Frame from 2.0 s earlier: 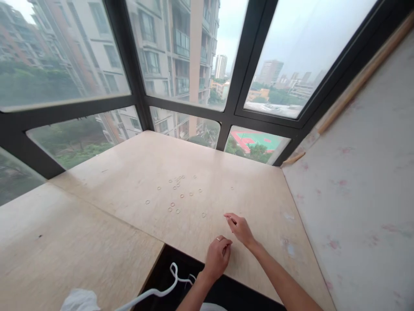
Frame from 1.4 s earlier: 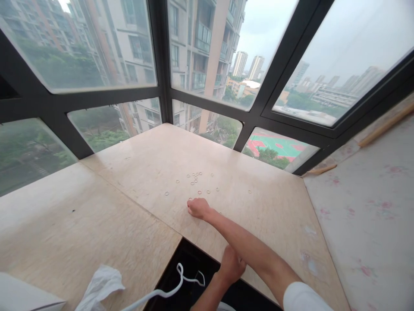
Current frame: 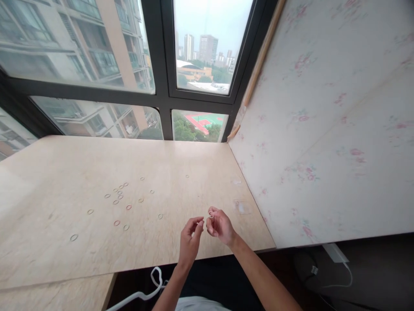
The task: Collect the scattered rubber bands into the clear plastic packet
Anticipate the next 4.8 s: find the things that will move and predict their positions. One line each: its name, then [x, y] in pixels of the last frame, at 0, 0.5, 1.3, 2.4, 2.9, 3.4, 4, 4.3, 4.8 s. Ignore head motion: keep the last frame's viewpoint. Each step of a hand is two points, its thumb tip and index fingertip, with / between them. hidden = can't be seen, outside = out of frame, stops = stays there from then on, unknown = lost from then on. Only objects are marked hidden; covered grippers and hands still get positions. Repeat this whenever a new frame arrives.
red rubber band: [209, 217] [221, 215] [239, 204] stops
red rubber band: [117, 223] [117, 223] [117, 223] [117, 223] [117, 223] [117, 223] [116, 224] [119, 222] [163, 204]
left hand: [202, 223]/[204, 220] [222, 215]/[226, 213] [215, 229]/[217, 228] [213, 228]/[215, 226] [212, 232]/[216, 229] [173, 218]/[175, 216] [112, 225]/[115, 222] [114, 224]/[118, 226] [161, 202]/[161, 204]
right hand: [212, 214]/[212, 216] [226, 216]/[226, 220] [243, 206]/[245, 208] [241, 207]/[238, 210] [232, 225]/[230, 225] [231, 226]/[230, 224] [229, 225]/[229, 224] stops

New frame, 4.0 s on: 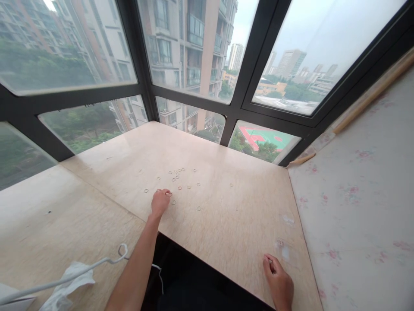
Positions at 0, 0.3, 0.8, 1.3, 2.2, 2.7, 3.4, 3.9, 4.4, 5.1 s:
red rubber band: [169, 194] [172, 194] [207, 198] [277, 234] [296, 244] hidden hidden hidden hidden hidden
red rubber band: [180, 187] [180, 187] [180, 187] [180, 187] [180, 187] [180, 187] [180, 187] [180, 187] [180, 187] [189, 201]
left hand: [169, 193]/[170, 193] [170, 194]/[172, 196] [208, 195]/[207, 196] [283, 235]/[282, 235] [302, 243]/[304, 246] [265, 235]/[267, 233] [224, 246]/[232, 248] [216, 247]/[225, 246] [216, 245]/[221, 250] [219, 245]/[221, 252]
right hand: [265, 258]/[264, 257] [265, 257]/[265, 258] [268, 256]/[265, 255] [273, 257]/[267, 254] [276, 259]/[270, 258] [275, 258]/[268, 256] [242, 233]/[241, 233] [195, 191]/[194, 190] [182, 188]/[182, 185] [188, 205]/[188, 205]

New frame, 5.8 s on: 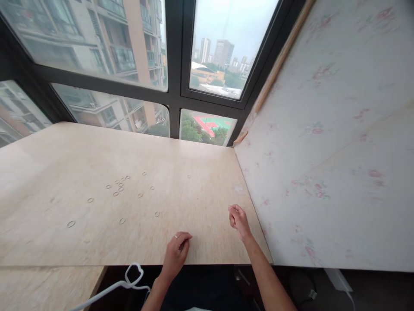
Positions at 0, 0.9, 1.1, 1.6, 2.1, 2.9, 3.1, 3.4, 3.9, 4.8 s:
red rubber band: [230, 209] [247, 211] [246, 211] [245, 211] hidden hidden hidden hidden hidden hidden
red rubber band: [116, 194] [116, 194] [116, 194] [116, 194] [116, 194] [114, 195] [114, 196] [114, 197] [122, 201] [237, 211]
right hand: [228, 207]/[231, 213] [250, 210]/[248, 213] [250, 209]/[248, 212] [250, 211]/[248, 213] [224, 225]/[224, 235] [220, 229]/[217, 237] [220, 229]/[218, 236] [219, 231]/[220, 240] [219, 231]/[220, 239] [222, 252]/[221, 258]

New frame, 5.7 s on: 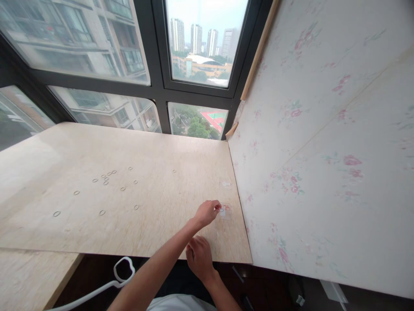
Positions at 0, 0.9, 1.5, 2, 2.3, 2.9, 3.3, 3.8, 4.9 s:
red rubber band: [105, 182] [105, 182] [105, 182] [105, 182] [106, 185] [102, 196] [165, 198] [215, 205] [218, 209]
left hand: [218, 210]/[221, 209] [180, 206]/[182, 209] [142, 223]/[149, 223] [138, 223]/[144, 226] [139, 228]/[139, 234] [140, 224]/[142, 229] [143, 221]/[149, 220] [147, 220]/[151, 218] [150, 219]/[153, 218]
right hand: [191, 247]/[187, 249] [191, 247]/[186, 253] [166, 215]/[162, 221] [103, 190]/[99, 186] [94, 192]/[98, 187] [96, 202]/[98, 201] [155, 198]/[159, 200] [211, 206]/[215, 208] [219, 213]/[217, 216]

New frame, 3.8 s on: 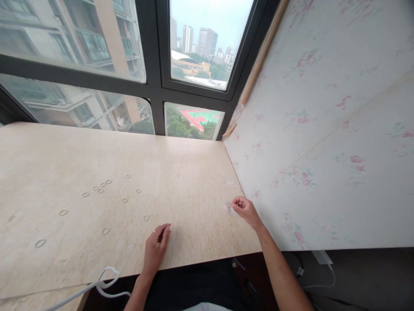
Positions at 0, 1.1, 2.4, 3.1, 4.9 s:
left hand: [168, 229]/[170, 227] [171, 228]/[171, 226] [171, 228]/[171, 225] [172, 228]/[172, 226] [106, 186]/[107, 181]
right hand: [232, 205]/[233, 206] [233, 210]/[231, 214] [233, 215]/[231, 215] [240, 203]/[242, 207] unknown

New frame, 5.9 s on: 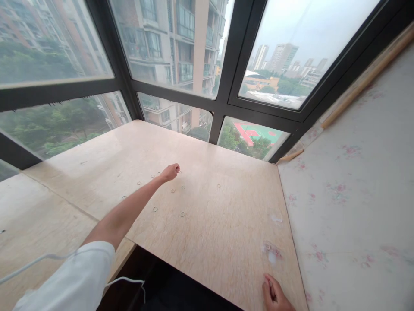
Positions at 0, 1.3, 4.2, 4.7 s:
red rubber band: [179, 169] [286, 253] hidden hidden
red rubber band: hidden hidden [229, 209] [282, 255]
left hand: [178, 171]/[180, 172] [279, 246]/[276, 238] outside [219, 300]/[223, 299]
right hand: [268, 281]/[266, 276] [279, 286]/[271, 278] [227, 206]/[229, 206] [281, 251]/[280, 256]

